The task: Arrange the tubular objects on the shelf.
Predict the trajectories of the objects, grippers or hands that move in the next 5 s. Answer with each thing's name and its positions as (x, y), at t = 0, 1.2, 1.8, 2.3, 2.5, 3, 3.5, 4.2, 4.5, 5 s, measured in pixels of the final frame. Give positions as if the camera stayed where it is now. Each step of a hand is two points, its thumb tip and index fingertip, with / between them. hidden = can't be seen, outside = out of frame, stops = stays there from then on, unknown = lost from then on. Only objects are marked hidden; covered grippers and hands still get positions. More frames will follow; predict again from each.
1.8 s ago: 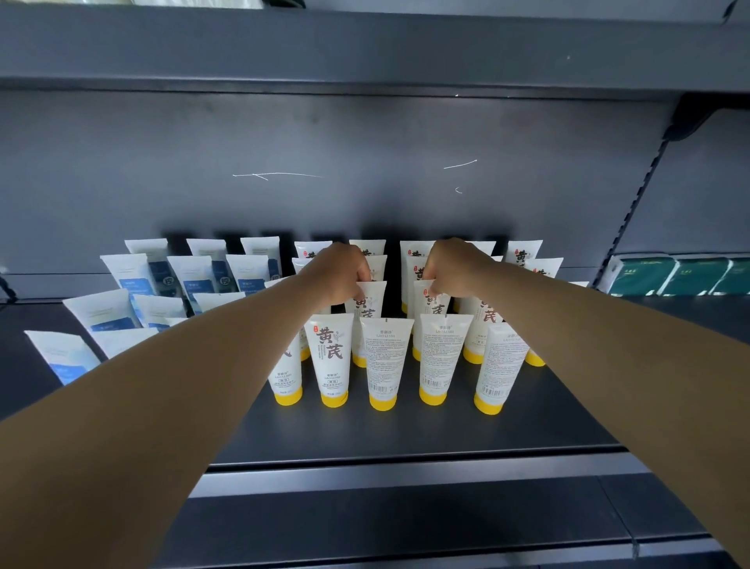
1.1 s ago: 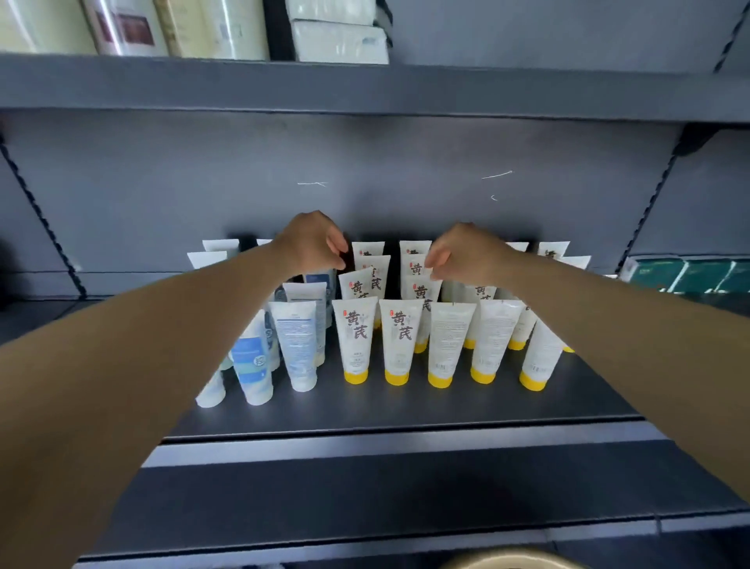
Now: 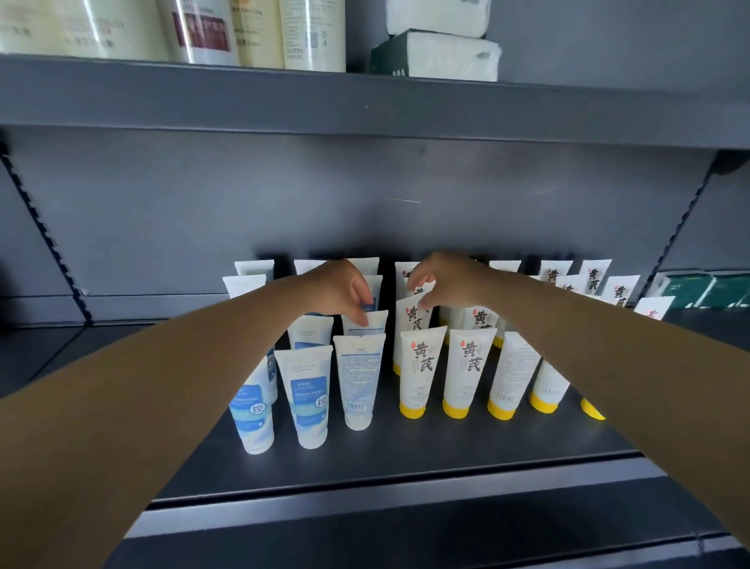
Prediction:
white tube with blue label: (271, 378) (271, 378) (271, 378) (271, 378) (271, 378) (271, 378) (271, 378) (271, 378) (271, 378) (233, 341)
white tube with yellow cap: (412, 317) (425, 316) stops
left hand: (367, 322)/(371, 302) (371, 309)/(382, 291) (356, 303)/(379, 298) (374, 307)/(374, 300) (375, 304)/(368, 300) (375, 312)/(369, 306) (375, 309)/(371, 303) (356, 301)/(355, 288) (303, 291)/(301, 283) (261, 324)/(264, 311)
right hand: (416, 304)/(405, 286) (425, 312)/(442, 304) (418, 298)/(415, 294) (416, 300)/(417, 295) (414, 302)/(416, 297) (415, 305)/(421, 301) (421, 302)/(421, 294) (419, 301)/(417, 291) (360, 280)/(357, 270) (292, 317)/(295, 309)

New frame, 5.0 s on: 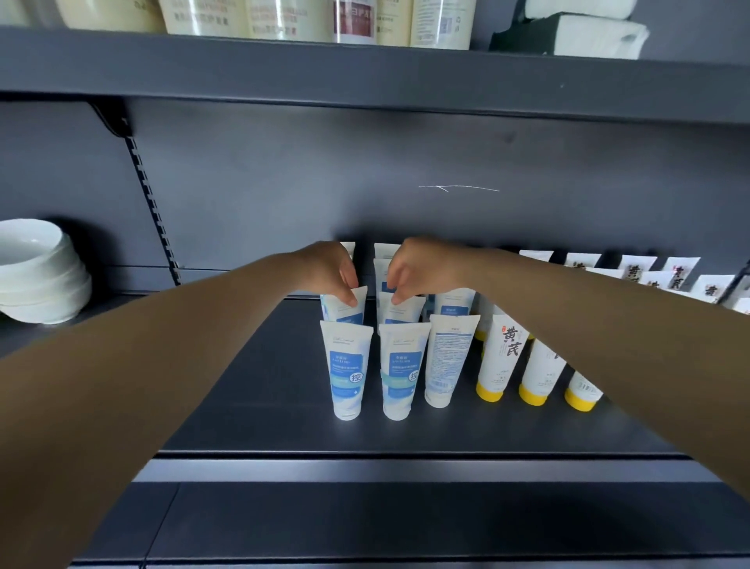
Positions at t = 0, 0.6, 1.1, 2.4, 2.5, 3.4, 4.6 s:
white tube with blue label: (343, 312) (336, 311) (330, 311) (337, 298) stops
white tube with blue label: (400, 311) (402, 311) (396, 310) (397, 296) stops
left hand: (358, 300)/(356, 288) (346, 293)/(343, 284) (337, 286)/(337, 279) (394, 278)/(391, 260) (410, 283)/(404, 264) (630, 428)/(599, 372) (736, 355)/(707, 313)
right hand: (388, 295)/(388, 287) (394, 293)/(396, 293) (392, 281)/(390, 278) (470, 276)/(459, 264) (495, 283)/(480, 269) outside/(739, 382) outside

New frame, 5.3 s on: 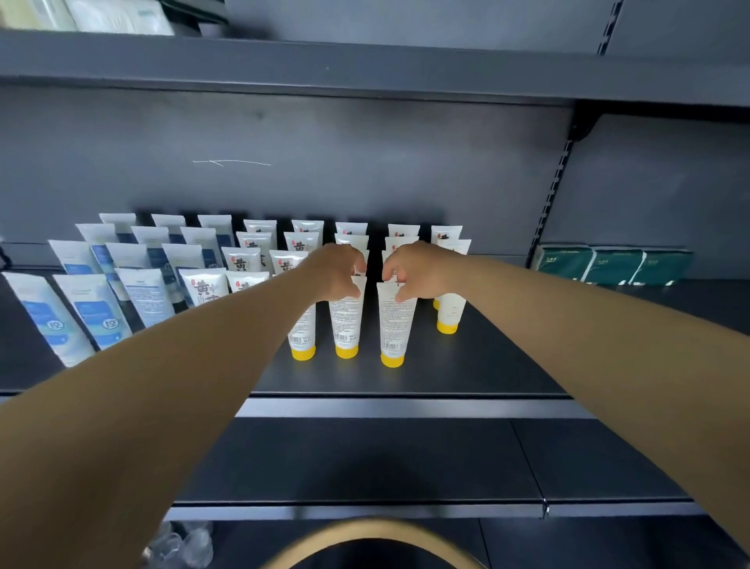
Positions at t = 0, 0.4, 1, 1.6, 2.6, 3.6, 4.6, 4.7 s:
white tube with yellow cap: (346, 317) (346, 317) (346, 317) (347, 317) (366, 325) (369, 325) (399, 319) (399, 319)
white tube with yellow cap: (395, 324) (399, 323) (410, 324) (414, 326) (459, 322) stops
left hand: (358, 289)/(363, 266) (361, 288)/(365, 269) (362, 283)/(366, 271) (359, 283)/(362, 270) (376, 284)/(368, 284) (358, 293)/(385, 283) (407, 297)/(401, 279) (407, 296)/(401, 277)
right hand: (395, 298)/(383, 275) (401, 289)/(392, 276) (416, 275)/(414, 288) (417, 293)/(412, 290) (461, 300)/(461, 288) stops

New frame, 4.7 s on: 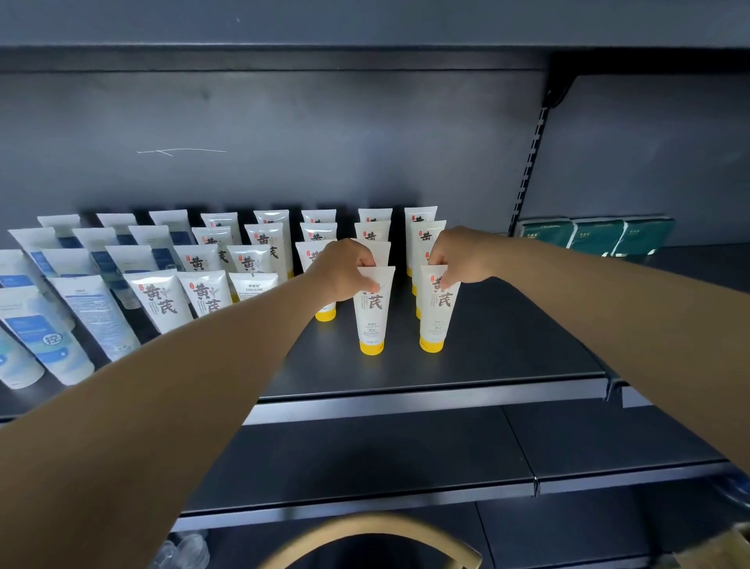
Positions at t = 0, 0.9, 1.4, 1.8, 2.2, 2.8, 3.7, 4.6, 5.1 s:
white tube with yellow cap: (207, 291) (207, 291) (207, 291) (201, 315) (206, 316) (210, 317) (216, 316) (254, 317) (252, 317)
white tube with yellow cap: (254, 285) (254, 285) (254, 285) (254, 316) (258, 318) (263, 315) (295, 314) (326, 315) (326, 315)
white tube with yellow cap: (436, 309) (353, 304) stops
left hand: (379, 286)/(372, 265) (299, 274)/(300, 251) (194, 285)/(203, 254) (212, 288)/(220, 263) (214, 288)/(223, 265) (216, 291)/(225, 266) (218, 291)/(224, 265) (253, 289)/(261, 273) (246, 289)/(254, 269)
right hand: (439, 282)/(433, 275) (401, 250)/(395, 237) (265, 281)/(264, 259) (257, 288)/(254, 271) (256, 290)/(247, 263) (251, 274)/(255, 277) (282, 287)/(286, 281) (311, 286)/(311, 280) (306, 275)/(304, 269)

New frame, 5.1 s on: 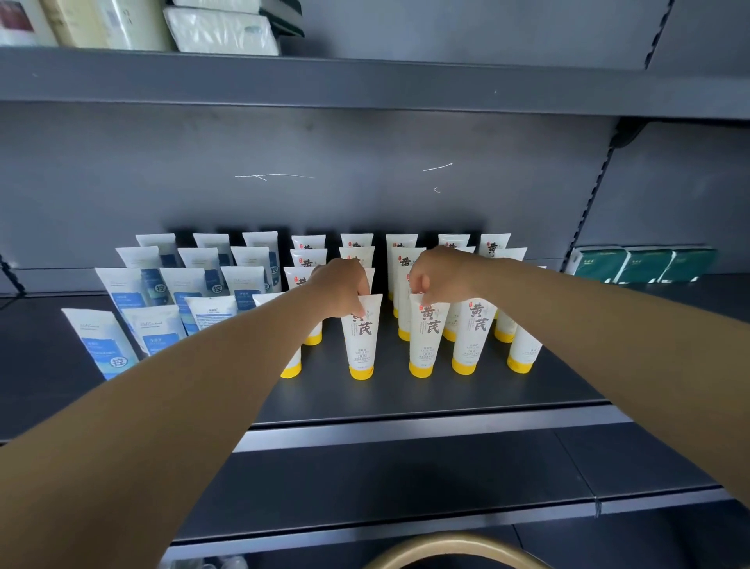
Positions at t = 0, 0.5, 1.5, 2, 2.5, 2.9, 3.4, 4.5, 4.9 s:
white tube with blue label: (213, 311) (213, 311) (214, 342) (219, 342) (216, 344) (219, 344) (218, 344) (235, 341) (238, 339)
white tube with yellow cap: (291, 361) (291, 361) (267, 335) (282, 335) (304, 335) stops
white tube with yellow cap: (361, 337) (353, 350) stops
white tube with yellow cap: (425, 336) (420, 355) stops
left hand: (364, 311)/(364, 291) (350, 305)/(344, 279) (224, 309)/(232, 300) (232, 312)/(230, 306) (229, 311)/(208, 306) (232, 294)/(240, 282) (211, 287)/(239, 297) (225, 332)/(227, 302) (234, 311)/(233, 296)
right hand: (423, 299)/(416, 293) (406, 286)/(396, 278) (273, 303)/(273, 292) (294, 296)/(286, 299) (306, 302)/(310, 298) (301, 302)/(298, 294) (304, 304)/(299, 292) (304, 305)/(306, 307) (303, 304)/(302, 299)

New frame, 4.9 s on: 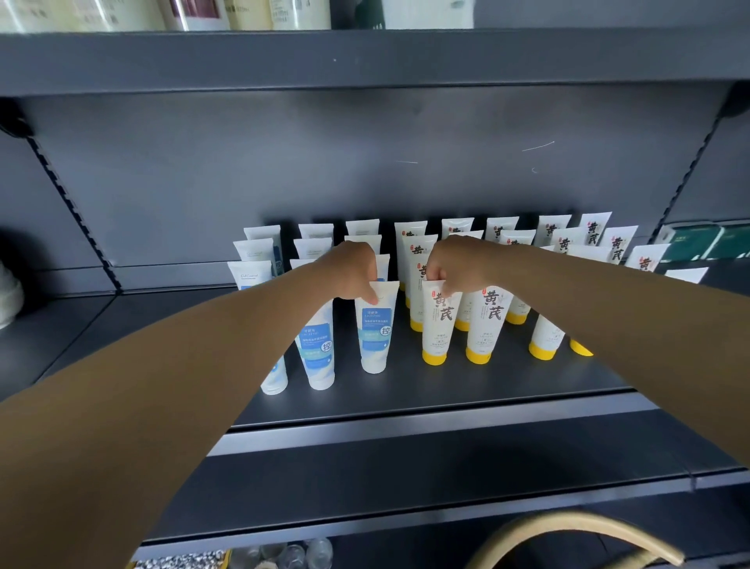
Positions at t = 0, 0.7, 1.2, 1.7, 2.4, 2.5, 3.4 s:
white tube with blue label: (274, 375) (274, 375) (221, 355) (222, 349) (204, 338) stops
left hand: (377, 299)/(367, 284) (339, 276)/(331, 265) (252, 316)/(260, 305) (247, 309)/(253, 302) (233, 300)/(240, 291) stops
right hand: (441, 290)/(434, 285) (412, 268)/(402, 255) (302, 308)/(302, 292) (301, 308)/(304, 300) (307, 306)/(308, 298) stops

